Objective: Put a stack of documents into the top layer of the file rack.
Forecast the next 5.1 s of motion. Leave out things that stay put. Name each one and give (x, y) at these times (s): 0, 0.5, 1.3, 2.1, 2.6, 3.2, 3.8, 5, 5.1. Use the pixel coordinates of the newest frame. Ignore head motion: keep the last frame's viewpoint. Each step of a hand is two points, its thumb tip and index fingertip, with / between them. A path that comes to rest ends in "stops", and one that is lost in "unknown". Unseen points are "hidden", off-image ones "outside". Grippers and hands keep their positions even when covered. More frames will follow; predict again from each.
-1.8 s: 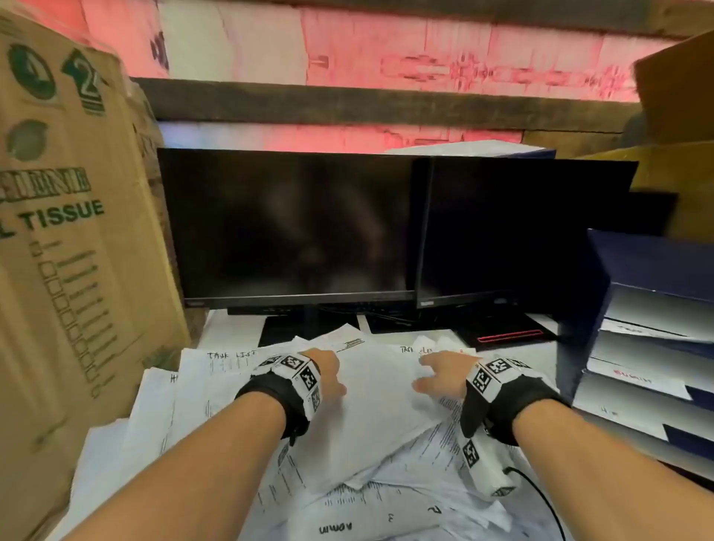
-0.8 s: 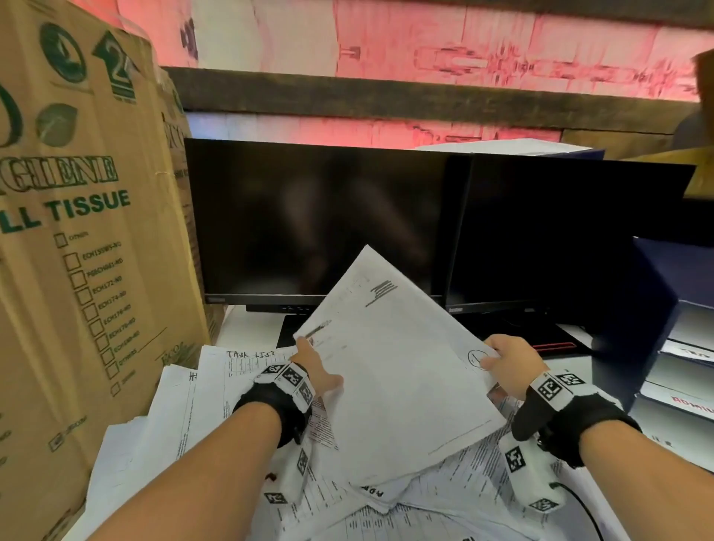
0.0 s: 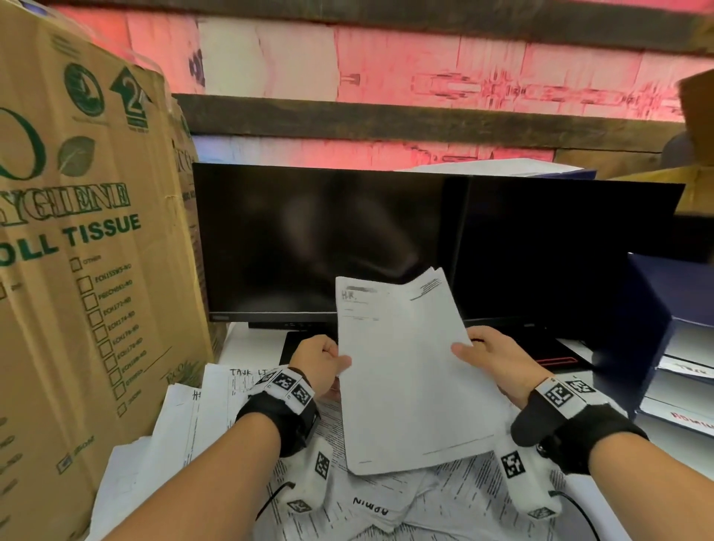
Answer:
mostly blank H.R. letterhead papers: (411, 377) (438, 391) (413, 396) (407, 405) (416, 401) (426, 380) (495, 365) (631, 527) outside
printed stack with red heading: (312, 500) (312, 500) (312, 500) (312, 500) (308, 461) (321, 432) (529, 534) (594, 528) (610, 518)
left hand: (346, 359)/(335, 360) (295, 417)/(277, 409) (273, 383)/(286, 383) (323, 370)/(335, 366) (280, 425)/(256, 411) (311, 363)/(313, 363) (424, 348)/(435, 326) (488, 390)/(497, 381) (485, 393)/(496, 381)
right hand: (451, 349)/(452, 340) (500, 384)/(492, 377) (472, 373)/(470, 375) (462, 374)/(457, 369) (470, 376)/(463, 369) (484, 375)/(479, 369) (561, 374)/(551, 360) outside outside

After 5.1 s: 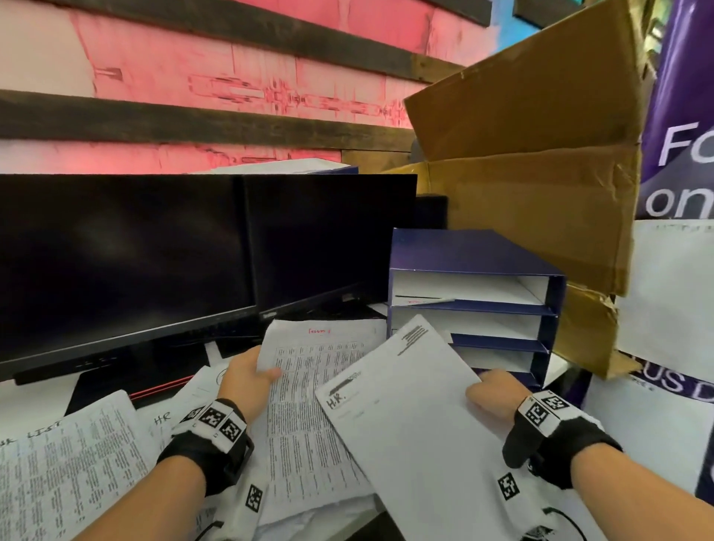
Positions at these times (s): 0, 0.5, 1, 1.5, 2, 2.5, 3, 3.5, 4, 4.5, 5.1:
mostly blank H.R. letterhead papers: (430, 441) (492, 482) (494, 458) (486, 443) (479, 397) (475, 387) (475, 384) (446, 367) (460, 361) stops
printed stack with red heading: (310, 418) (321, 416) (341, 415) (340, 392) (366, 418) (366, 416) (367, 416) (320, 400) (379, 407) (378, 327) (431, 429)
left hand: (280, 365)/(288, 351) (277, 375)/(283, 359) (291, 368)/(300, 352) (279, 342)/(284, 326) (312, 347)/(320, 335) (313, 348)/(319, 339) (310, 350)/(315, 339) (259, 359)/(264, 348) (316, 343)/(326, 332) (324, 279)/(321, 279) (377, 388)/(384, 378)
right hand: (471, 394)/(473, 399) (522, 424)/(534, 440) (528, 399)/(534, 412) (519, 420)/(549, 388) (494, 383)/(504, 364) (490, 384)/(500, 382) (510, 383)/(517, 388) (470, 376)/(494, 350) (453, 342)/(441, 362) (420, 313)/(425, 288) (473, 414)/(461, 394)

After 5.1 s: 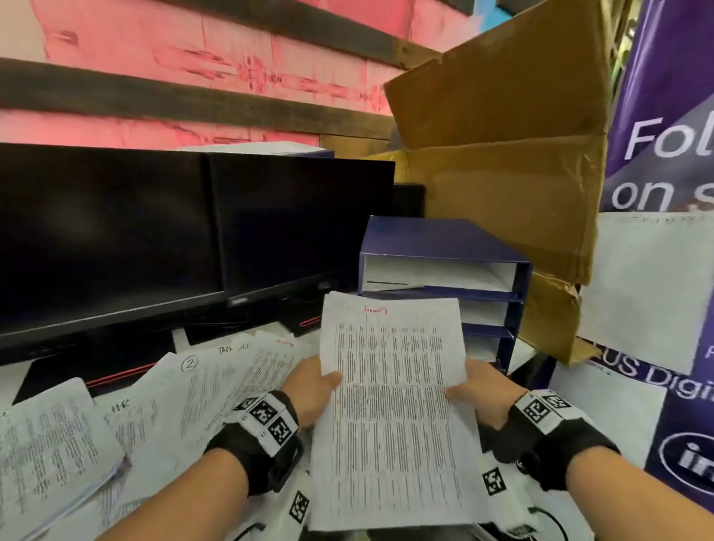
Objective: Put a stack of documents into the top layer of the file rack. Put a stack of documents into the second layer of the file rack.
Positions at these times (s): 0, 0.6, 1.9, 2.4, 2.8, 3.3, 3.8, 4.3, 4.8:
printed stack with red heading: (394, 411) (438, 471) (427, 385) (408, 371) (406, 370) (418, 377) stops
printed stack with red heading: (262, 379) (262, 379) (262, 379) (262, 379) (262, 379) (262, 379) (272, 396) (279, 390) (271, 369)
Task List stack marked with a circled 2: (187, 413) (187, 413) (187, 413) (187, 413) (187, 413) (187, 413) (187, 413) (185, 384) (182, 377)
left hand: (343, 372)/(351, 362) (376, 438)/(372, 441) (365, 380)/(371, 379) (345, 381)/(348, 379) (312, 386)/(310, 389) (265, 385)/(260, 392) (236, 427)/(215, 418) (212, 418)/(197, 414) (200, 400)/(184, 401)
right hand: (436, 397)/(427, 377) (486, 464)/(486, 450) (475, 425)/(475, 425) (449, 393)/(448, 388) (435, 387)/(431, 381) (363, 393)/(353, 384) (332, 406)/(340, 393) (347, 390)/(343, 385) (352, 372)/(350, 370)

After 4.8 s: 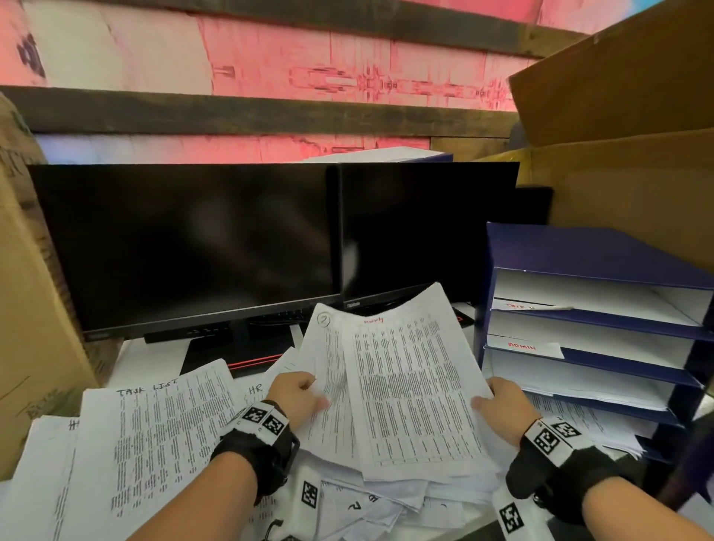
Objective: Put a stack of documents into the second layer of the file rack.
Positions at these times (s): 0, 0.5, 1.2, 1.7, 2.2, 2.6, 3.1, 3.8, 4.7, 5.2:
printed stack with red heading: (415, 390) (399, 369) (404, 404) (457, 462) (578, 536) outside (637, 530) (565, 460) (570, 445) (560, 432)
Task List stack marked with a circled 2: (329, 385) (317, 368) (324, 407) (356, 410) (425, 424) (435, 435) (456, 443) (447, 422) (440, 418) (440, 414)
left hand: (324, 400)/(312, 400) (321, 370)/(315, 378) (315, 400)/(306, 375) (347, 422)/(327, 410) (360, 414)/(368, 409) (353, 413)/(363, 399) (350, 420)/(364, 407) (353, 422)/(373, 405) (352, 425)/(369, 400) (348, 422)/(368, 397)
right hand: (474, 397)/(471, 393) (448, 392)/(445, 383) (464, 407)/(454, 389) (528, 441)/(509, 435) (630, 488)/(643, 497) (675, 508)/(681, 511) (713, 484)/(713, 487) (611, 454)/(620, 456) (623, 449)/(624, 465) (616, 440)/(624, 455)

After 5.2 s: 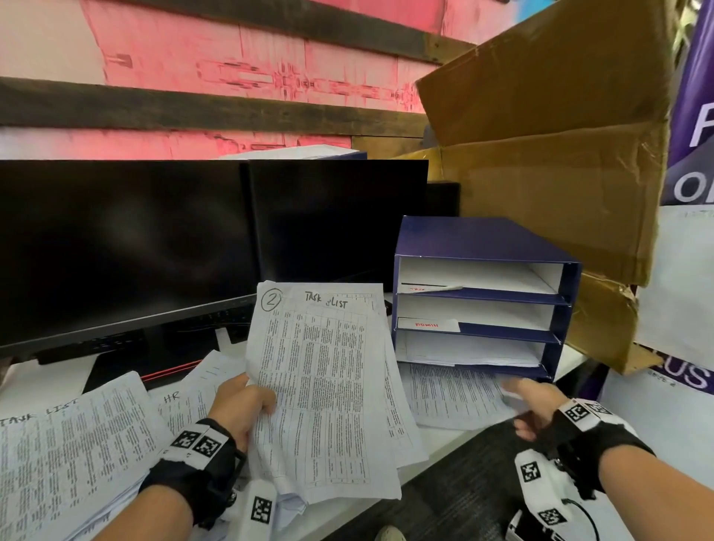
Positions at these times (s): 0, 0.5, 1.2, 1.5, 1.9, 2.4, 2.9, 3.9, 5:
printed stack with red heading: (460, 396) (446, 380) (458, 382) stops
Task List stack marked with a circled 2: (326, 388) (328, 388) (334, 377) (392, 393) (408, 366) (399, 345) (441, 390) (472, 297) (466, 278)
left hand: (265, 415)/(285, 388) (266, 413)/(282, 389) (275, 398)/(290, 366) (318, 385)/(332, 364) (343, 358)/(343, 342) (350, 336)/(346, 329) (378, 357)/(390, 349) (426, 274)/(429, 292) (450, 318)/(451, 290)
right hand: (504, 396)/(510, 407) (496, 387)/(491, 386) (429, 329)/(426, 312) (429, 364)/(438, 371) (475, 305)/(444, 308) (446, 341)/(438, 322) (499, 337)/(487, 354) (537, 312)/(531, 316) (518, 314)/(503, 288)

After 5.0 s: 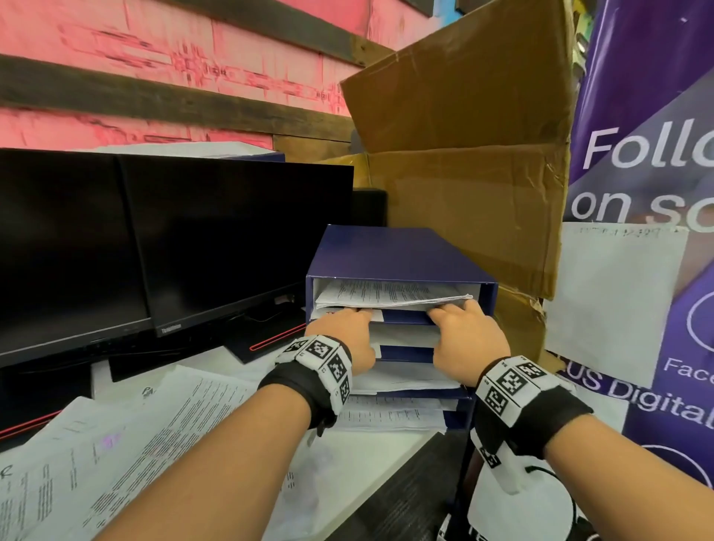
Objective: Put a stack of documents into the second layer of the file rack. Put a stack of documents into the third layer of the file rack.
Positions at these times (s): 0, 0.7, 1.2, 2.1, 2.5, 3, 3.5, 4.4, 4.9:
printed table stack marked H.R.: (178, 429) (178, 429) (178, 429) (175, 472) (140, 457) (31, 409) (15, 409) (105, 367) (4, 372)
printed table sheets marked H.R.: hidden hidden hidden outside outside outside outside (104, 403) (168, 376)
left hand: (370, 345)/(372, 312) (341, 342)/(350, 310) (251, 344)/(264, 359) (90, 489)/(42, 523) (39, 469)/(32, 465) outside outside outside outside
right hand: (439, 338)/(425, 309) (407, 329)/(403, 301) (358, 341)/(349, 343) (206, 499)/(205, 445) (222, 461)/(227, 424) (105, 540)/(164, 464) (150, 523)/(170, 496) (208, 380)/(184, 383) (290, 365)/(269, 362)

